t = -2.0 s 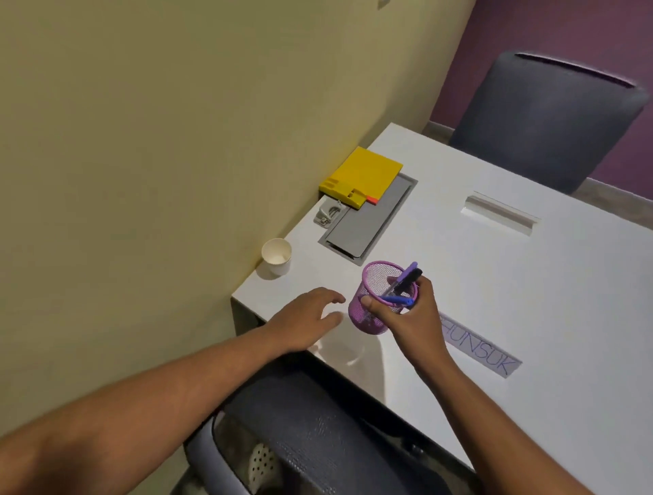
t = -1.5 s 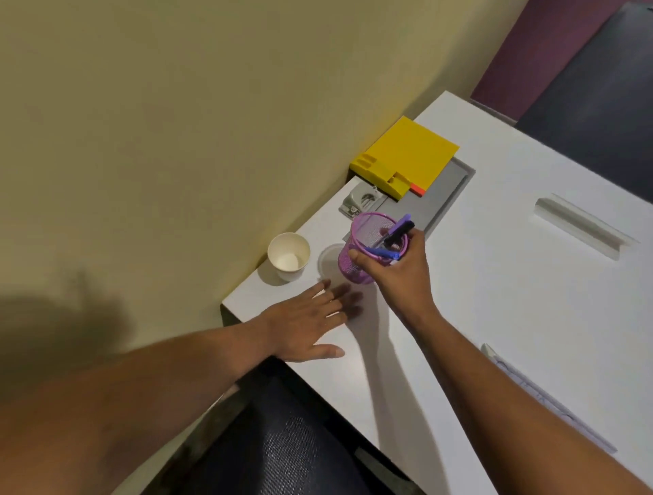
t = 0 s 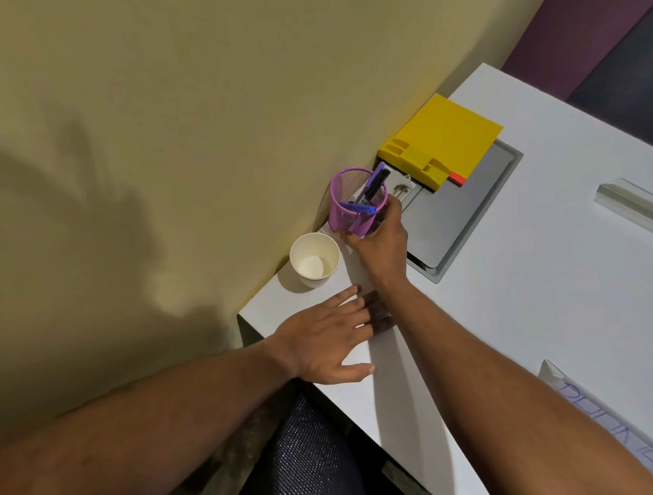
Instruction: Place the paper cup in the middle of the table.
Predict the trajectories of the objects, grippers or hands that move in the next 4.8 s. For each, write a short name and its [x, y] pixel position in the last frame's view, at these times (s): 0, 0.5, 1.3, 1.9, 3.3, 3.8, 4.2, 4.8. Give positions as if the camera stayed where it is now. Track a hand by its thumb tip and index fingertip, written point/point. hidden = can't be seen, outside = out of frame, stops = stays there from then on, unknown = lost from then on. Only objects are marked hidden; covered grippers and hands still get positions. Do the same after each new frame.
white paper cup: [314, 257] [314, 257] [314, 258] [405, 314] hidden hidden hidden outside
white paper cup: [314, 267] [314, 267] [315, 270] [391, 332] hidden hidden outside outside
left hand: [374, 363]/[362, 331] [376, 361]/[373, 325] [319, 306]/[287, 249] [409, 386]/[388, 272] unknown
right hand: [335, 223]/[376, 192] [354, 242]/[392, 205] [310, 299]/[331, 252] [380, 389]/[437, 309] unknown

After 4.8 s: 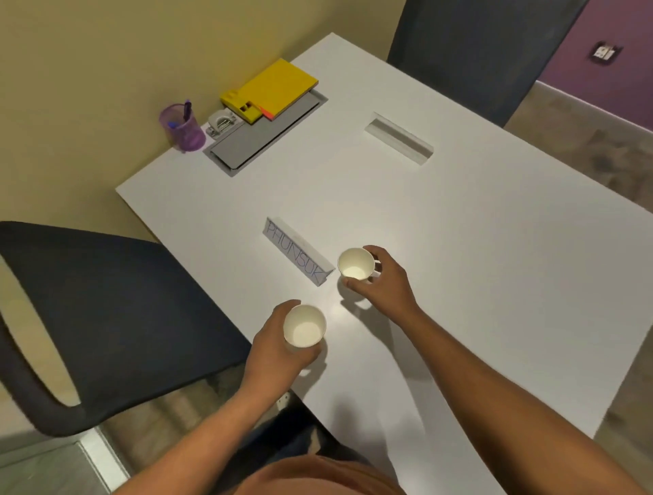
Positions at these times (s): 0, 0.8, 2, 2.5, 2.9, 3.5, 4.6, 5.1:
white paper cup: [304, 329] [299, 336] outside outside outside outside outside outside
left hand: [323, 343]/[301, 304] [319, 351]/[296, 308] outside outside outside outside outside outside
right hand: [344, 280]/[363, 252] [338, 306]/[370, 257] outside outside outside outside outside outside

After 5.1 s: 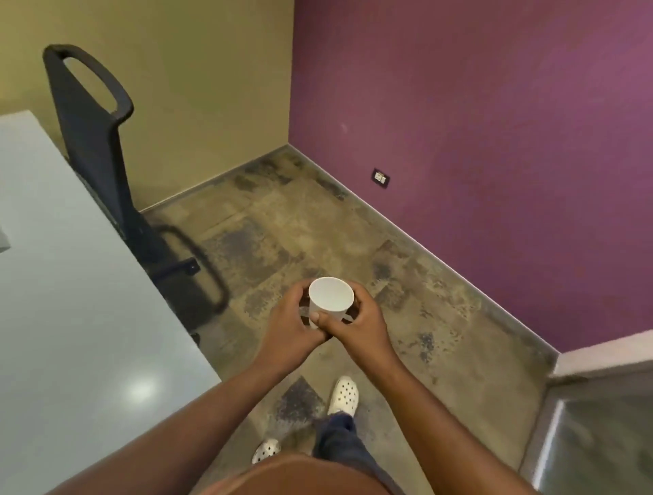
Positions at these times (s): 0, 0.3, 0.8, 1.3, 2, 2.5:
white paper cup: [331, 300] [303, 230] [219, 199] [104, 201] outside outside
left hand: [336, 326]/[323, 284] [313, 252]/[295, 220] [239, 204]/[202, 189] [129, 213]/[87, 203] [47, 283]/[15, 295] [50, 289]/[10, 297]
right hand: [312, 314]/[331, 284] [293, 243]/[300, 218] [217, 215]/[208, 191] [104, 214]/[90, 192] outside outside

